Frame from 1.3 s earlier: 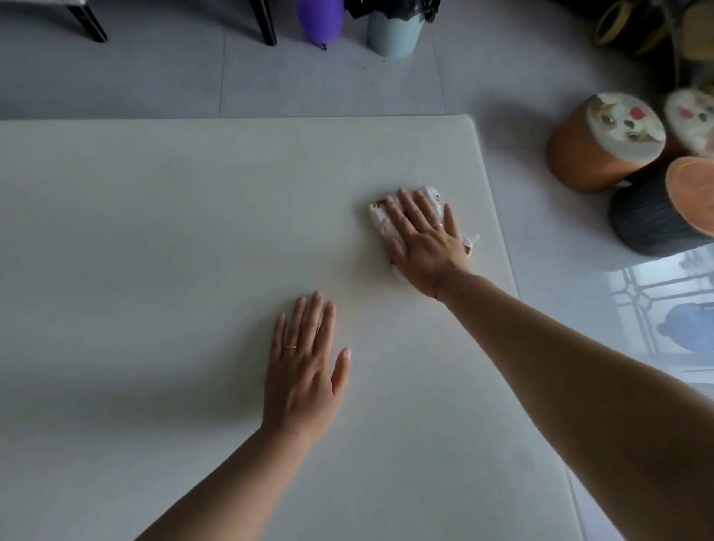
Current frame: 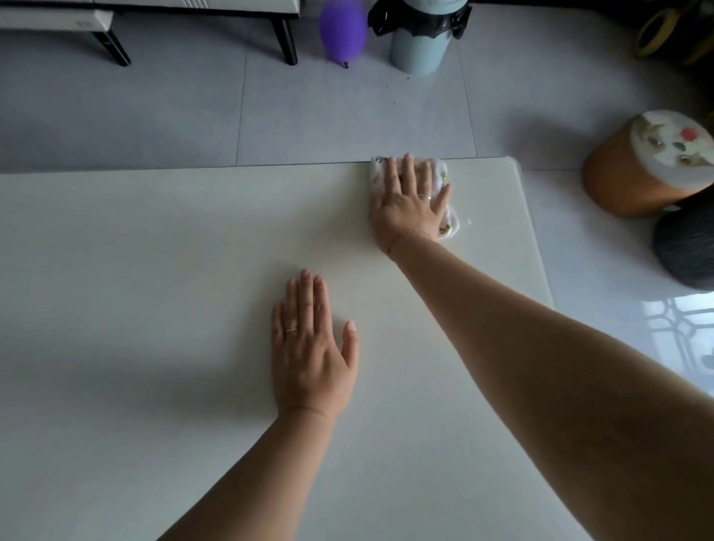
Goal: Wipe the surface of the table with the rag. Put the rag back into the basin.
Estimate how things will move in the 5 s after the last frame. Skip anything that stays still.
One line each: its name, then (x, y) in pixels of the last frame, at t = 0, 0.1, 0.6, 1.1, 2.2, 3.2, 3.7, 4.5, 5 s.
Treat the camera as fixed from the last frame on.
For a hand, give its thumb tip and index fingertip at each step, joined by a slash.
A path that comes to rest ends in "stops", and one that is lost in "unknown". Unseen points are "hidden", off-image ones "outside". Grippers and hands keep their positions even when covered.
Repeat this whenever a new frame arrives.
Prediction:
white patterned rag: (412, 197) (394, 205) (465, 210) (499, 266) (572, 506) outside outside outside hidden
left hand: (345, 322)/(313, 282) (344, 322)/(313, 282) (343, 321)/(310, 282) (345, 323)/(312, 282) outside/(398, 486) outside/(401, 483) outside/(396, 489) outside unknown
right hand: (381, 187)/(392, 156) (363, 207)/(358, 173) (435, 209)/(441, 171) (467, 271)/(474, 226) (529, 509)/(549, 445) outside outside outside unknown

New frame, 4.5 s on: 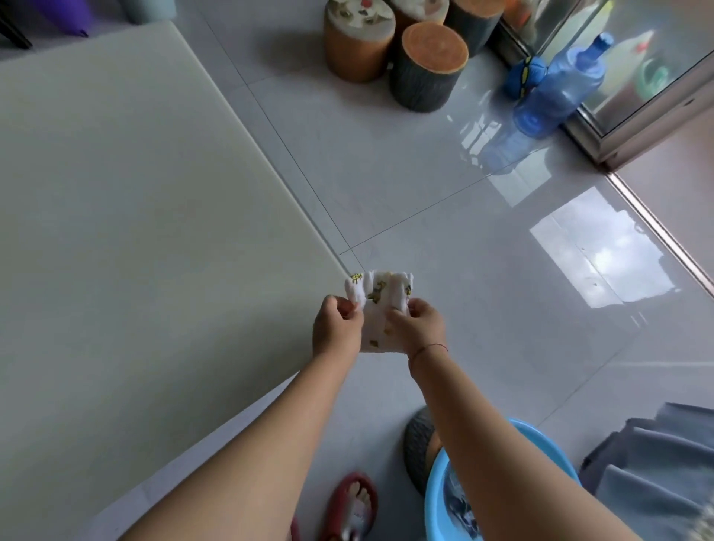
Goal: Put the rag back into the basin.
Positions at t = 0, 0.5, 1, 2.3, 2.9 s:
white patterned rag: (379, 311) (605, 352) hidden outside outside
left hand: (359, 301)/(352, 310) (556, 312)/(524, 290) unknown
right hand: (391, 314)/(391, 311) (648, 350)/(657, 372) unknown

